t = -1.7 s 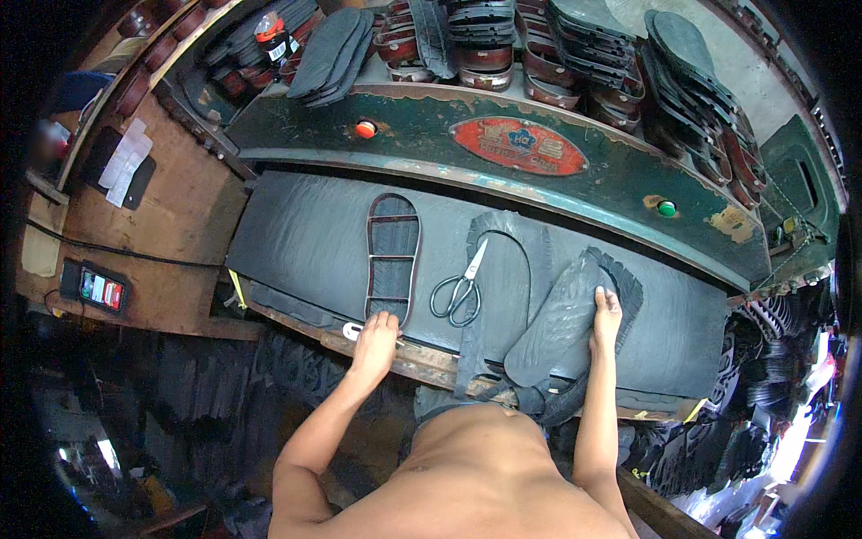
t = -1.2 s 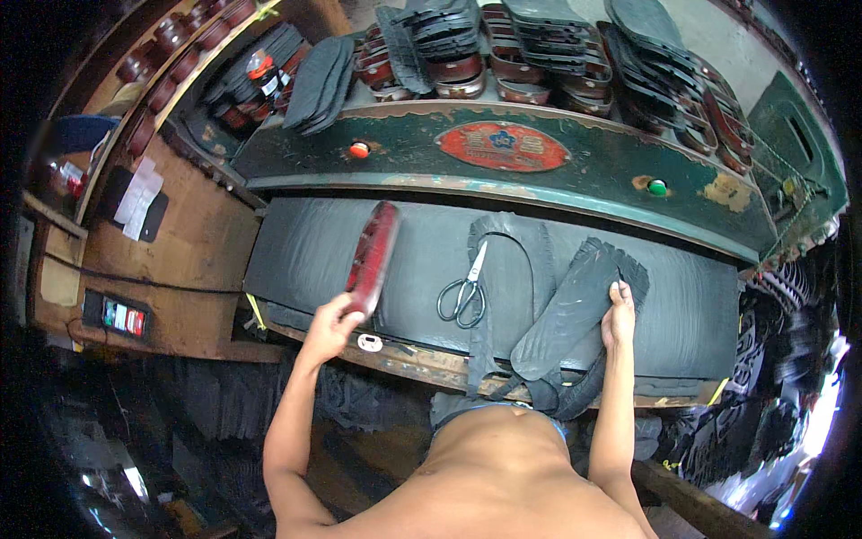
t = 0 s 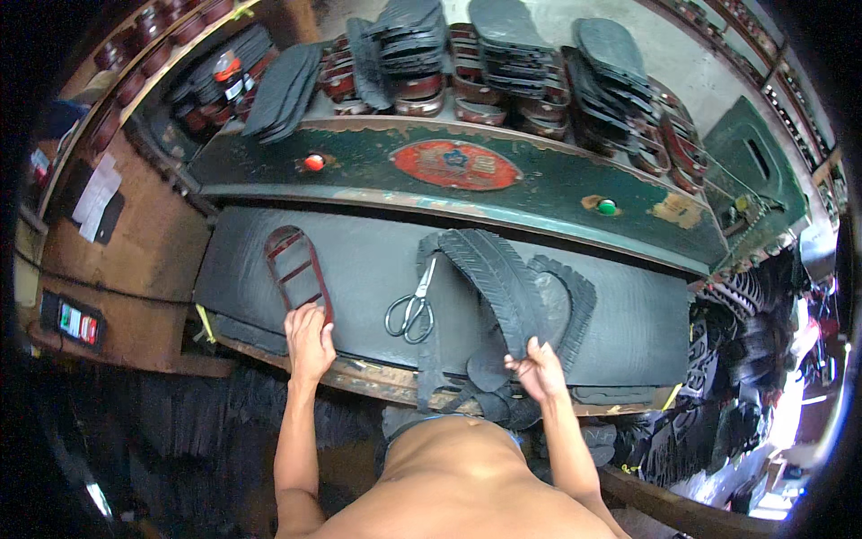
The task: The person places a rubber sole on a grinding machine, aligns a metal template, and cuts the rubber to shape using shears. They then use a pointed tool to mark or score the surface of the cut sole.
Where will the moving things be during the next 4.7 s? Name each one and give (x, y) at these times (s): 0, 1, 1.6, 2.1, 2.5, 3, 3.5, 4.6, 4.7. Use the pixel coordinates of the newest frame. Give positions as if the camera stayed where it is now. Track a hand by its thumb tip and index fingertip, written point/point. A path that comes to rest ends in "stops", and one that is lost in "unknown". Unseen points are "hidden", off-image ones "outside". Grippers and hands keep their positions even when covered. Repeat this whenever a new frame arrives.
red metal sole-shaped cutting die: (298, 274) (320, 281) stops
black-handled shears: (415, 305) (415, 305) (415, 305) (415, 305) (415, 305) (417, 300) (398, 289) hidden hidden
pair of black rubber soles: (498, 286) (537, 312) (521, 332) (650, 11) (624, 40) hidden hidden hidden hidden
treaded rubber offcut loop: (572, 307) (572, 307) (572, 307) (535, 339) (537, 346) (539, 373) (478, 335) (739, 475) (750, 475)
smooth rubber offcut loop: (431, 317) (431, 317) (431, 317) (431, 317) (431, 317) (431, 317) (431, 317) (762, 461) (775, 461)
left hand: (328, 326)/(323, 316) (519, 356)/(490, 308) (484, 333)/(498, 315) (593, 7)/outside (597, 27)/(582, 30) (407, 316)/(389, 292) (393, 304)/(370, 285) (720, 440)/(740, 385) (747, 422)/(762, 376)
right hand: (533, 340)/(520, 331) (526, 370)/(528, 362) (531, 381)/(526, 366) (505, 418)/(518, 414) (505, 411)/(510, 400) (506, 413)/(513, 412) (499, 373)/(513, 364) (697, 512)/(718, 494) (716, 508)/(735, 492)

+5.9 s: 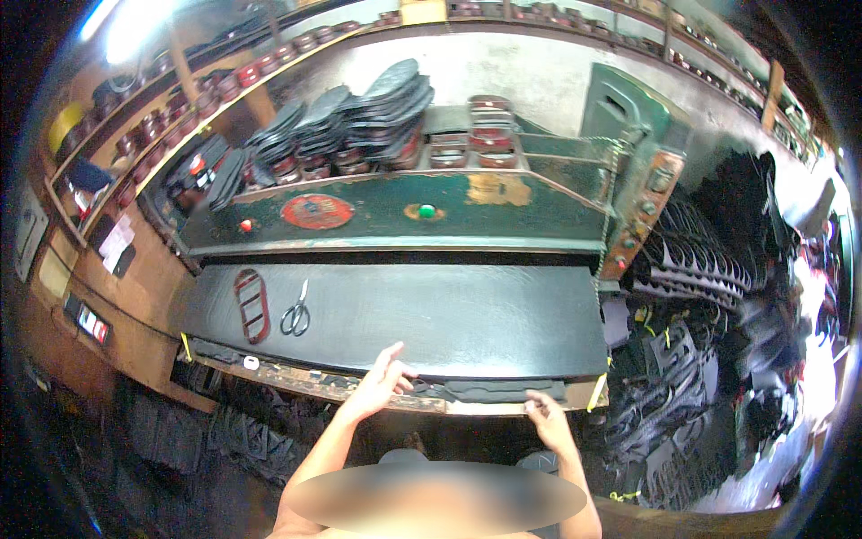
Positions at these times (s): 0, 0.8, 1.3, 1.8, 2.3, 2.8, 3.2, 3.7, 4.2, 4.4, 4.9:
stack of black rubber soles: (391, 110) (391, 110) (391, 116) (370, 121) (407, 339) (425, 322) (416, 315) (413, 312) (412, 311) (417, 308) (419, 308)
left hand: (398, 364)/(399, 345) (340, 93)/(371, 118) (349, 117)/(373, 139) (319, 188)/(334, 172) (345, 336)/(357, 319) (364, 354)/(373, 303) (364, 337)/(354, 301) (335, 323)/(347, 309) (367, 312)/(358, 296) (396, 339)/(397, 283) (396, 332)/(406, 279)
right hand: (525, 407)/(525, 394) (450, 82)/(456, 86) (411, 78)/(416, 95) (399, 75)/(431, 56) (447, 331)/(473, 306) (474, 352)/(507, 313) (460, 355)/(482, 303) (464, 354)/(470, 280) (460, 341)/(460, 283) (458, 337)/(461, 283) (452, 327)/(460, 280)

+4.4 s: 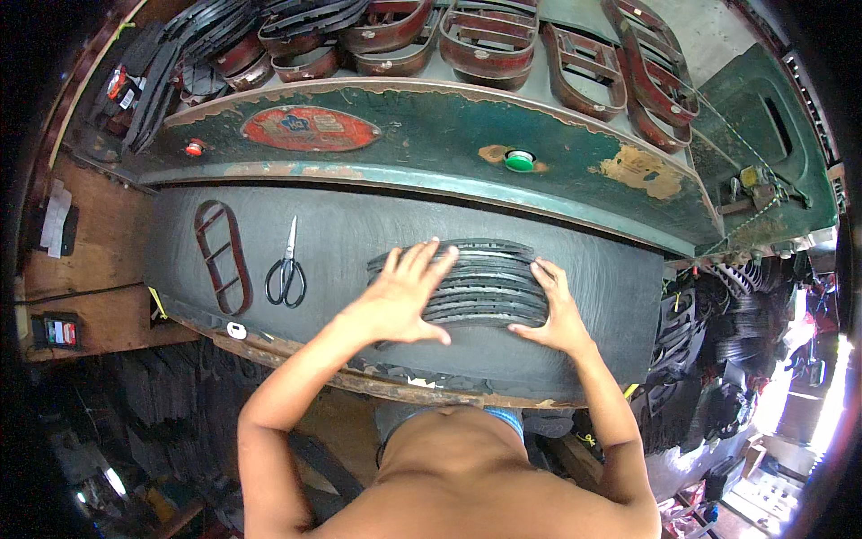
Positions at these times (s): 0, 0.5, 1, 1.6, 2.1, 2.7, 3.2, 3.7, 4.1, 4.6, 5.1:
stack of black rubber soles: (465, 283) (470, 293) (451, 317) (407, 338) (410, 311) (381, 318) stops
black tire-tread sole: hidden hidden hidden hidden hidden (422, 307) (433, 320) (488, 343) (461, 340) (449, 343) (446, 343)
left hand: (435, 333)/(442, 250) (434, 316)/(458, 248) (414, 343)/(425, 271) (398, 342)/(376, 290) (380, 324)/(372, 304) (323, 363)/(316, 347) (341, 374)/(341, 358) (295, 354)/(288, 339) (290, 352)/(279, 343) (282, 345)/(273, 338) (277, 342)/(272, 338)
right hand: (513, 330)/(533, 263) (510, 321)/(535, 262) (486, 338)/(511, 274) (417, 254)/(425, 190) (367, 371)/(413, 313) (394, 365)/(421, 316) (430, 369)/(455, 314) (529, 403)/(484, 335) (500, 386)/(457, 331) (487, 388)/(439, 335) (489, 382)/(437, 330)

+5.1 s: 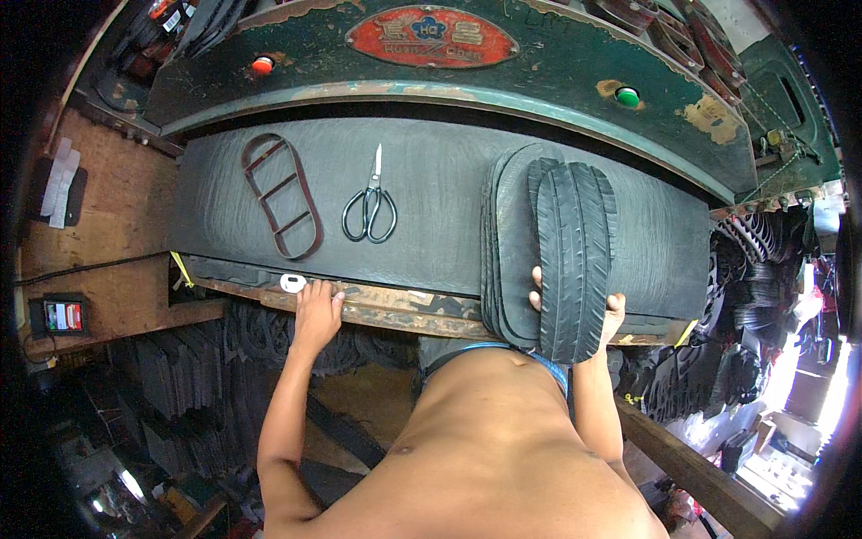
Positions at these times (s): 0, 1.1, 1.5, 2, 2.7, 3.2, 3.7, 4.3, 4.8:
black tire-tread sole: (574, 260) (561, 244) (559, 241) (551, 244) (544, 243) (546, 242) (552, 244) (555, 245) (536, 238)
left hand: (340, 295)/(331, 293) (543, 289)/(538, 287) (538, 290)/(510, 243) (538, 301)/(540, 288) (540, 279)/(538, 289) (544, 277)/(540, 286) (543, 289)/(542, 298) (541, 292)/(537, 300) (491, 287)/(492, 276)
right hand: (622, 292)/(559, 250) (590, 259)/(526, 244) (587, 258)/(514, 250) (571, 261)/(514, 256) (556, 266)/(516, 266) (555, 266)/(523, 266) (565, 266)/(515, 262) (582, 255)/(523, 250) (572, 267)/(514, 261)

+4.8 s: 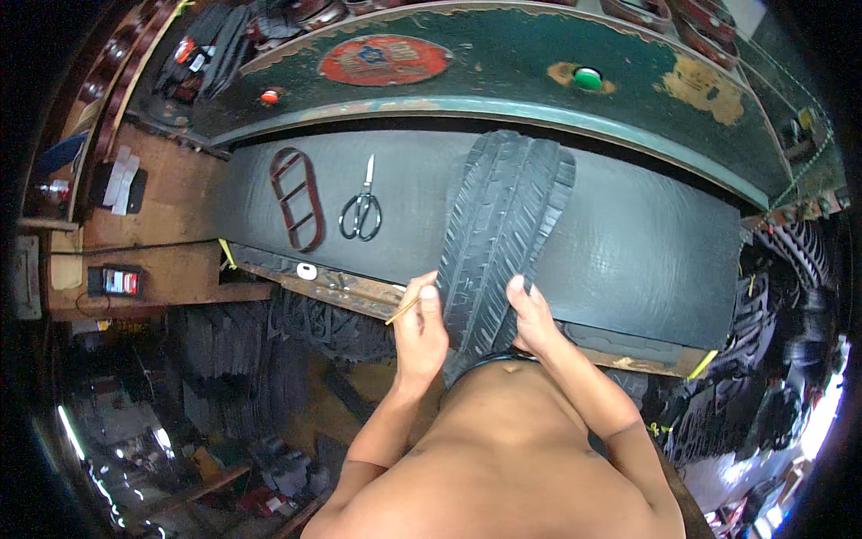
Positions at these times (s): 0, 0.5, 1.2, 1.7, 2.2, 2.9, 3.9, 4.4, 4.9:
black tire-tread sole: (482, 240) (398, 222) (398, 222) (398, 222) (398, 222) (398, 222) hidden hidden hidden
black tire-tread sole: (550, 202) (500, 239) (494, 233) (493, 234) (497, 237) (500, 240) (391, 233) stops
black tire-tread sole: hidden hidden hidden hidden hidden hidden (495, 223) (546, 251) (550, 256)
left hand: (427, 284)/(439, 275) (358, 268)/(362, 257) (489, 284)/(480, 291) (491, 283)/(484, 289) (488, 295)/(484, 296) (445, 269)/(448, 266) (357, 272)/(353, 273) (512, 334)/(491, 342) (516, 321)/(505, 330)
right hand: (519, 271)/(474, 263) (558, 230)/(472, 235) (539, 242)/(472, 250) (538, 243)/(468, 257) (539, 238)/(470, 251) (544, 238)/(471, 248) (488, 305)/(504, 247) (604, 307)/(537, 268) (591, 323)/(547, 280)

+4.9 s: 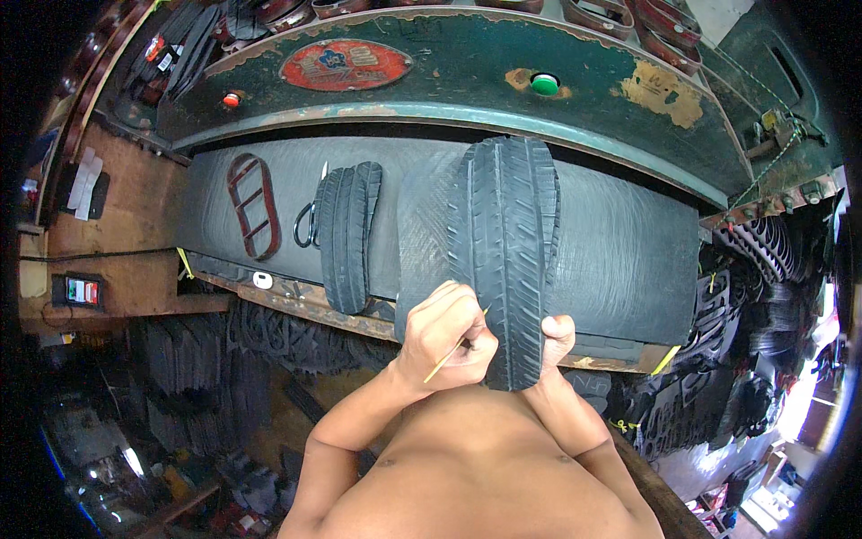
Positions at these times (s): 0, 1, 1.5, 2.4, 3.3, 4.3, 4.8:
black tire-tread sole: (505, 260) (503, 262) (493, 268) (349, 240) (349, 240) (349, 240) hidden
black tire-tread sole: hidden hidden (545, 219) (503, 253) (476, 252) (480, 256) (350, 212)
left hand: (472, 324)/(461, 333) (469, 327)/(459, 333) (439, 307)/(431, 308) (324, 264)/(321, 244) (459, 302)/(449, 313) (455, 303)/(442, 314) (319, 275)/(313, 250)
right hand: (549, 324)/(503, 283) (550, 311)/(503, 282) (538, 320)/(503, 261) (561, 255)/(479, 245) (530, 272)/(476, 252) (529, 263)/(468, 248) (390, 289)/(411, 245)

